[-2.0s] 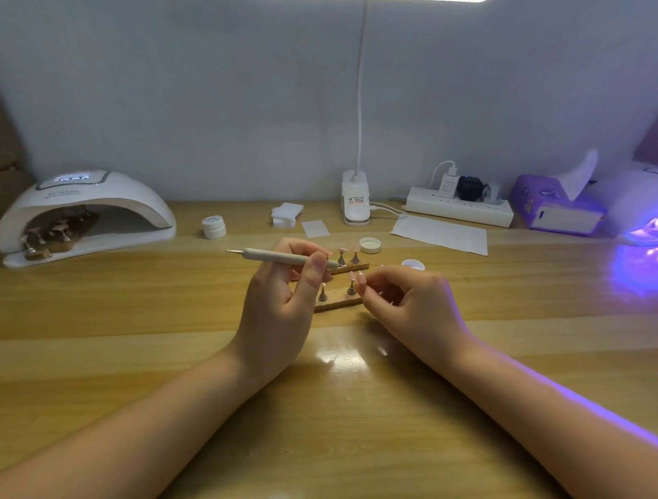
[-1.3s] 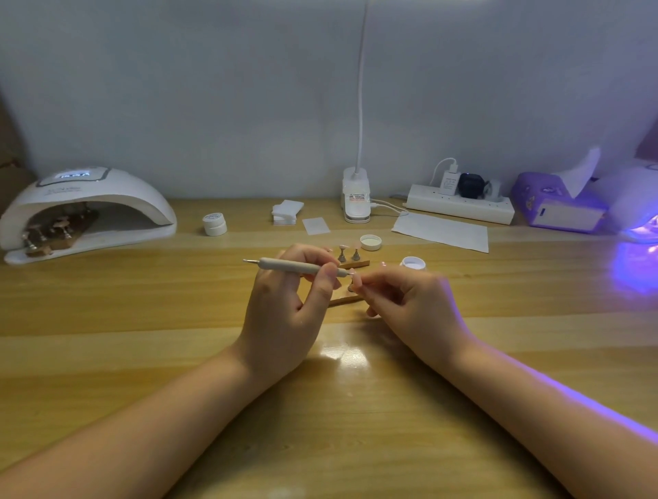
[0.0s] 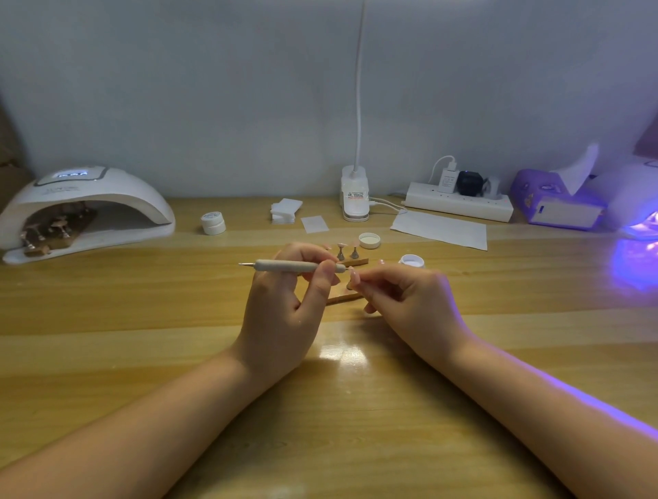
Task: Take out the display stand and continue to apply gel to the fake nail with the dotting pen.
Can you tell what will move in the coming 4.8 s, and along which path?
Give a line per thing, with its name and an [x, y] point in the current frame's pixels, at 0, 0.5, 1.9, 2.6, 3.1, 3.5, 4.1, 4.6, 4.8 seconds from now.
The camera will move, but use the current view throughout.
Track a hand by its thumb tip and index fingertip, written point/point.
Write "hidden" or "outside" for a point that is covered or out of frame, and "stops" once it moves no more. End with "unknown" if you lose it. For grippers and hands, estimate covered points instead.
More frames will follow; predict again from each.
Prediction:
metal display stand with dotted pink nail: [355, 278] [354, 276] [355, 276] [359, 274] [358, 276] [358, 276] [358, 277] [369, 262] [365, 271]
left hand: [333, 259]/[338, 256] [335, 262]/[339, 262] [338, 266]/[342, 268] [326, 259]/[333, 255] [334, 263]/[341, 258] [336, 263]/[343, 258] [333, 261]/[338, 255] [320, 254]/[329, 249] [323, 256]/[330, 249]
right hand: [358, 283]/[353, 273] [358, 283]/[354, 273] [358, 283]/[353, 271] [360, 281]/[355, 271] [360, 281]/[355, 272] [360, 280]/[355, 272] [359, 280]/[354, 271] [366, 268]/[362, 260] [361, 271]/[359, 271]

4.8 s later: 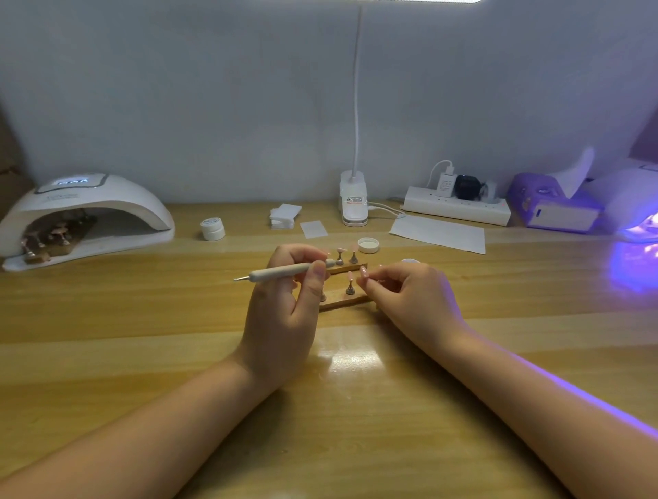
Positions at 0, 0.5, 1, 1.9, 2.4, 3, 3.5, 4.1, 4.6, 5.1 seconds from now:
white dotting pen: [291, 271] [289, 271] [286, 269] [277, 259] [287, 252] [296, 255] [286, 249] [297, 256] [275, 248] [284, 258]
open white gel jar: [410, 261] [410, 261] [410, 261] [386, 255] [350, 286] [347, 288] [348, 285] [348, 286] [350, 283] [397, 246]
left hand: [322, 262]/[329, 255] [319, 261]/[327, 255] [317, 260]/[325, 255] [313, 248]/[321, 246] [320, 253]/[324, 260] [332, 260]/[334, 264] [317, 247]/[322, 252] [330, 258]/[335, 265] [305, 240]/[314, 244] [318, 246]/[330, 231]
right hand: [360, 275]/[358, 275] [370, 274]/[374, 283] [410, 279]/[427, 236] [379, 278]/[405, 206] [348, 310]/[365, 240] [345, 312]/[362, 244] [346, 309]/[365, 240] [344, 311]/[363, 243] [344, 307]/[369, 240] [387, 261]/[425, 215]

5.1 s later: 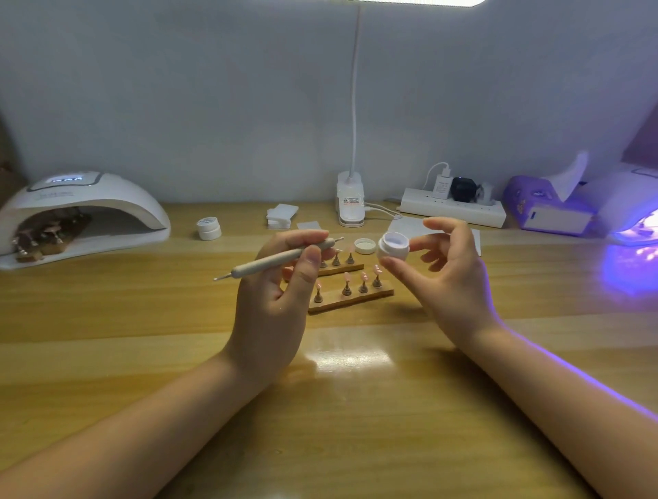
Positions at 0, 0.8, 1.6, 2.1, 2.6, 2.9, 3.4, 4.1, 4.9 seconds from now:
white dotting pen: [281, 258] [265, 250] [287, 261] [296, 277] [298, 277] [299, 276] [301, 277] [291, 273] [302, 276]
open white gel jar: [394, 247] [408, 265] stops
left hand: [315, 247]/[328, 231] [288, 233]/[303, 241] [314, 253]/[329, 254] [332, 270]/[342, 265] [332, 270]/[342, 272] [331, 271]/[342, 273] [333, 272]/[342, 274] [322, 264]/[333, 264] [331, 270]/[341, 270]
right hand: [383, 262]/[422, 217] [376, 281]/[386, 287] [363, 282]/[356, 280] [357, 288]/[352, 286] [357, 292]/[350, 282] stops

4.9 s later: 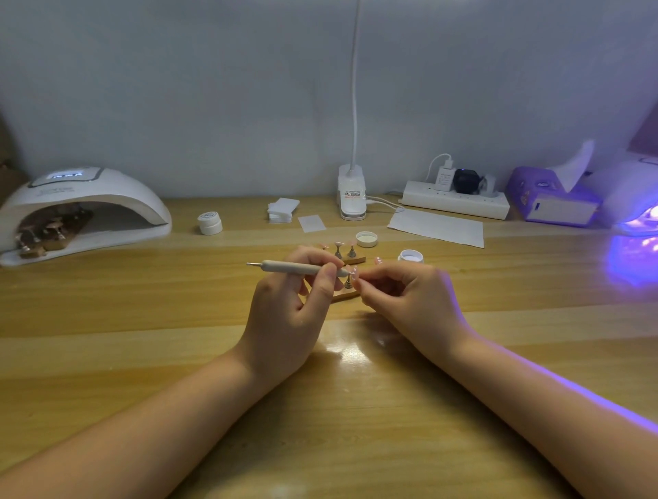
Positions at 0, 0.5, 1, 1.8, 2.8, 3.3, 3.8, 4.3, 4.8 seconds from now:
white dotting pen: [302, 269] [303, 268] [290, 263] [300, 267] stops
left hand: [332, 262]/[342, 262] [335, 261]/[341, 262] [320, 255]/[331, 252] [330, 260]/[341, 257] stops

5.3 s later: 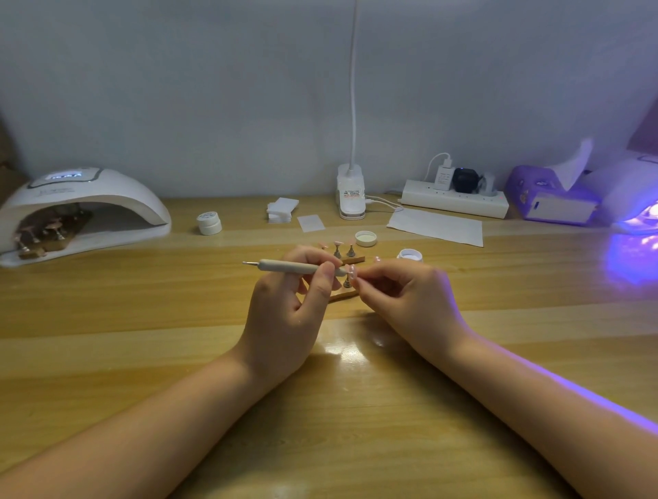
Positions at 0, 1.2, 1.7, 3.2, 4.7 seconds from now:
white dotting pen: [299, 268] [298, 269] [296, 268] [283, 259] [297, 231]
open white gel jar: [409, 256] [409, 256] [409, 256] [409, 256] [355, 266]
metal display stand with dotted pink nail: [353, 275] [353, 275] [355, 274] [367, 273] [367, 273]
left hand: [332, 260]/[341, 262] [330, 261]/[340, 263] [329, 259]/[339, 260] [311, 252]/[324, 249] [327, 230]/[336, 239]
right hand: [356, 280]/[351, 268] [357, 280]/[352, 267] [357, 279]/[352, 268] [404, 243]/[425, 225] [353, 286]/[368, 225]

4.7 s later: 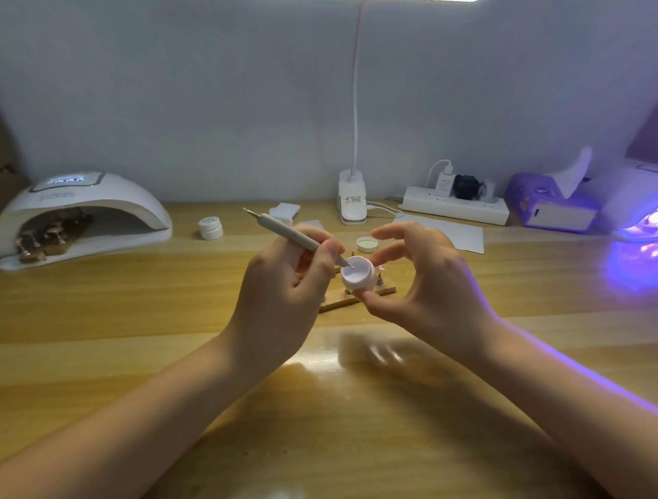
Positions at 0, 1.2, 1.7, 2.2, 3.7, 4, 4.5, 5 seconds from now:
white dotting pen: [300, 239] [304, 244] [271, 225] [301, 238] [282, 246] [281, 257] [295, 274] [301, 278]
open white gel jar: [358, 274] [355, 277] [355, 277] [352, 277] [409, 263] [411, 269] [413, 262] [413, 262]
left hand: [331, 238]/[340, 246] [339, 247]/[345, 255] [289, 215]/[312, 233] [329, 239]/[338, 256] [310, 244]/[331, 229] [308, 255]/[325, 240] [324, 269]/[336, 255] [332, 273]/[346, 259]
right hand: [355, 293]/[371, 233] [353, 298]/[369, 240] [352, 296]/[372, 240] [353, 301]/[378, 253] [400, 269]/[435, 246] [406, 276]/[437, 239] [368, 275]/[374, 284] [355, 282]/[353, 278]

